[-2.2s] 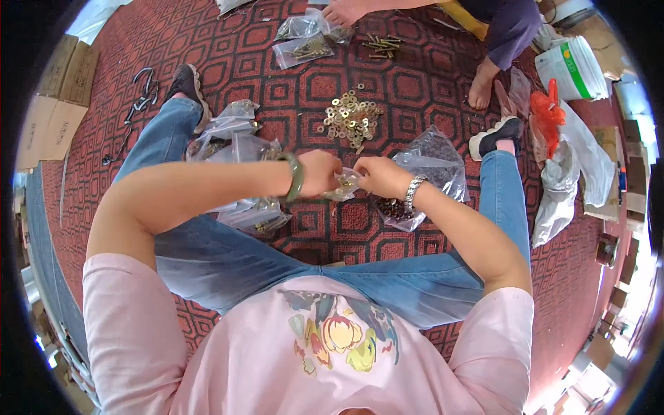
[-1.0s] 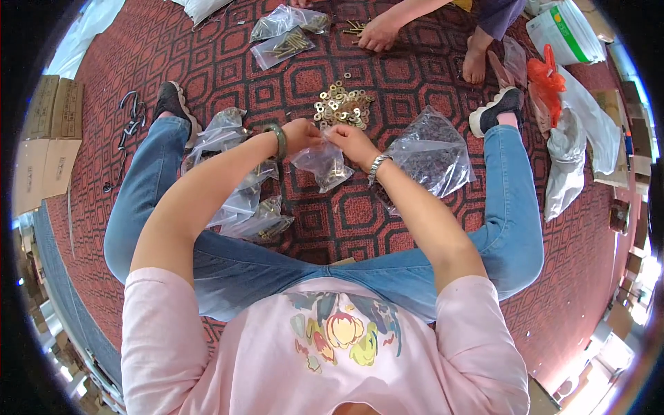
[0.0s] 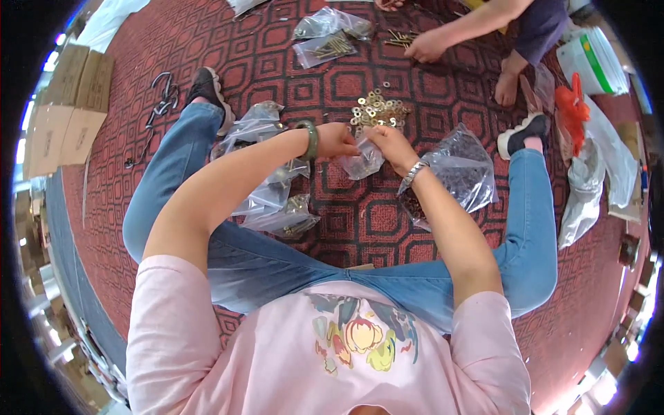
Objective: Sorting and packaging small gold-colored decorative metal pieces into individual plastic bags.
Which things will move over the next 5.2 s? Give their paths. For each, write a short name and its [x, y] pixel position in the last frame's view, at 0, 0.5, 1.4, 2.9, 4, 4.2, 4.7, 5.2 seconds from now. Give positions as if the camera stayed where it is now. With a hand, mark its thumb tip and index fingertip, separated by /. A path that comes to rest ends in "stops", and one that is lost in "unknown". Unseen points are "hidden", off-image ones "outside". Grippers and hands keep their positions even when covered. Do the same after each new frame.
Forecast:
small zip bag of brass hardware: [361, 159] [345, 134] [365, 167] [383, 165] [375, 170] [377, 174] stops
left hand: [355, 150]/[340, 155] [349, 139]/[337, 143] [376, 157]/[359, 165] [383, 174]/[382, 183] [375, 155]/[373, 167] [376, 162]/[373, 172] [379, 168]/[380, 178] [380, 172]/[380, 177]
right hand: [367, 134]/[363, 138] [367, 123]/[368, 137] [369, 169]/[364, 173] [385, 186]/[391, 183] [406, 141]/[409, 129] [402, 112]/[403, 97] [383, 172]/[389, 173] [384, 182]/[389, 181]

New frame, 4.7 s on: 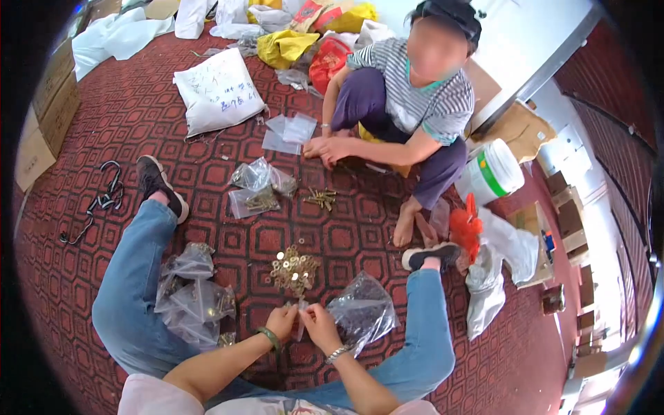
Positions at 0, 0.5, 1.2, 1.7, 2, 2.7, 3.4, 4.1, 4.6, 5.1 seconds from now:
left hand: [297, 312]/[298, 319] [298, 315]/[298, 319] [302, 316]/[304, 320] [299, 315]/[299, 319] [301, 319]/[301, 322] [307, 320]/[301, 325] [306, 320]/[302, 322] [287, 319]/[279, 324] [289, 321]/[281, 326] [291, 321]/[284, 327]
right hand: [301, 316]/[306, 317] [302, 324]/[306, 322] [306, 324]/[310, 321] [303, 325]/[309, 321] [303, 328]/[309, 323] [309, 326]/[311, 324] [313, 323]/[315, 324] [346, 322]/[348, 319] [349, 312]/[342, 310] [359, 296]/[341, 294]

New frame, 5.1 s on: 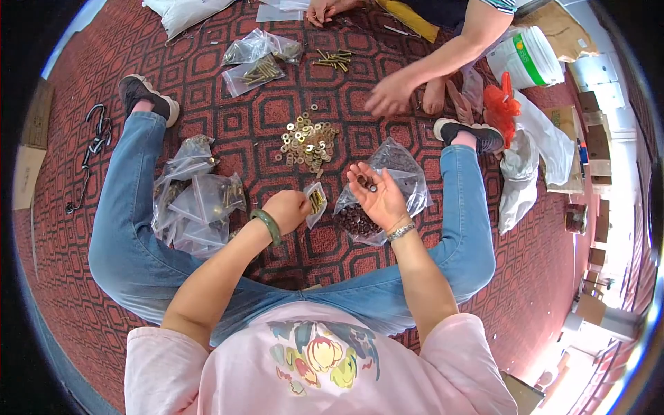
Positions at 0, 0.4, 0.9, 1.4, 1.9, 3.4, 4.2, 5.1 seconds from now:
small zip bag of brass hardware: [314, 203] [315, 203] [316, 202] [315, 207] [317, 204] [304, 213] [310, 227] [307, 223]
left hand: [305, 204]/[298, 213] [306, 205]/[300, 211] [308, 205]/[300, 211] [311, 212]/[302, 218] [310, 205]/[302, 211] [310, 198]/[302, 198] [303, 222]/[300, 221] [296, 217]/[291, 219]
right hand: [384, 168]/[362, 166] [384, 168]/[361, 166] [367, 154]/[364, 159] [361, 169]/[364, 178] [350, 223]/[349, 226] [326, 208]/[319, 206] [321, 223]/[326, 221] [324, 213]/[327, 213]

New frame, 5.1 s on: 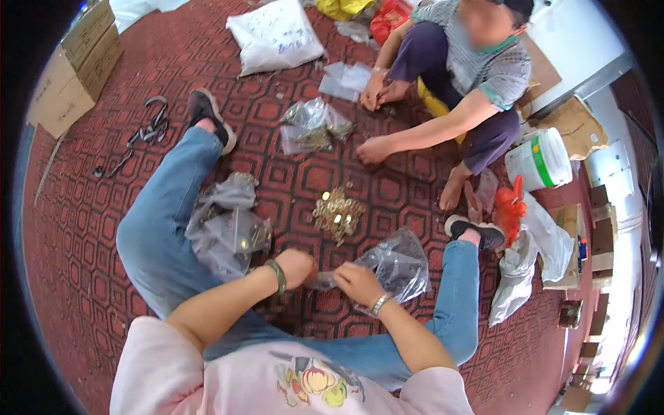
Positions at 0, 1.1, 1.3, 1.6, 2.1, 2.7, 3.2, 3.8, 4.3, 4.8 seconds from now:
small zip bag of brass hardware: [323, 280] [246, 190] [239, 185] stops
small zip bag of brass screws: [307, 140] [307, 140] [307, 140] [306, 139] [315, 171] [302, 228] [308, 245] [321, 265] [332, 248] [325, 244]
left hand: [312, 273]/[307, 274] [232, 198]/[230, 187] [277, 160]/[270, 152] [285, 133]/[281, 136] [307, 168]/[311, 166] [288, 219]/[295, 211] [304, 235]/[303, 233] [310, 272]/[310, 267] [321, 254]/[331, 240] [321, 245]/[321, 237]
right hand: [338, 276]/[340, 277] [340, 248]/[336, 245] [351, 247]/[349, 245] [329, 257]/[328, 253] [339, 245]/[339, 241] [343, 238]/[351, 226] [347, 236]/[350, 229] [347, 236]/[348, 232] [355, 234]/[355, 233] [359, 234]/[358, 238]

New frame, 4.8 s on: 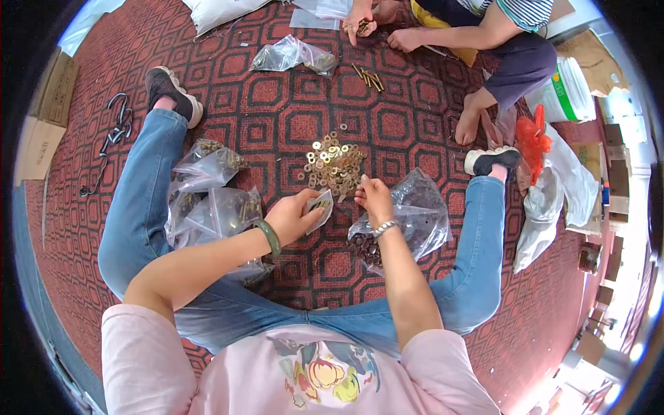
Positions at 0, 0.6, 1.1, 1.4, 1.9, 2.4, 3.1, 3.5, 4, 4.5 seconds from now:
handful of gold washers: [363, 179] [343, 178] [324, 176] [321, 174] [323, 168] [326, 172] [320, 163] [318, 167] stops
left hand: [315, 208]/[316, 198] [319, 153]/[337, 160] [314, 151]/[334, 156] [318, 153]/[337, 158] [319, 150]/[334, 151] [325, 159]/[337, 159] [320, 153]/[332, 151] [320, 154]/[328, 151] stops
right hand: [363, 182]/[362, 187] [357, 168]/[359, 161] [360, 190]/[363, 182] [360, 179]/[364, 173] [347, 162]/[346, 161] [344, 166]/[343, 161] [353, 181]/[360, 170] [348, 187]/[355, 180] stops

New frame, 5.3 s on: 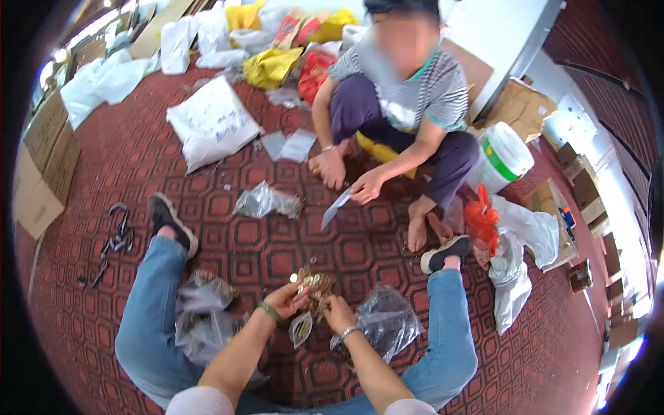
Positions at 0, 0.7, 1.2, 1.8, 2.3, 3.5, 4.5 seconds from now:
right hand: [326, 310]/[328, 303] [327, 313]/[329, 305] [349, 277]/[349, 273] [345, 270]/[348, 255] [333, 294]/[336, 290] [319, 313]/[327, 309] [329, 292]/[327, 291]

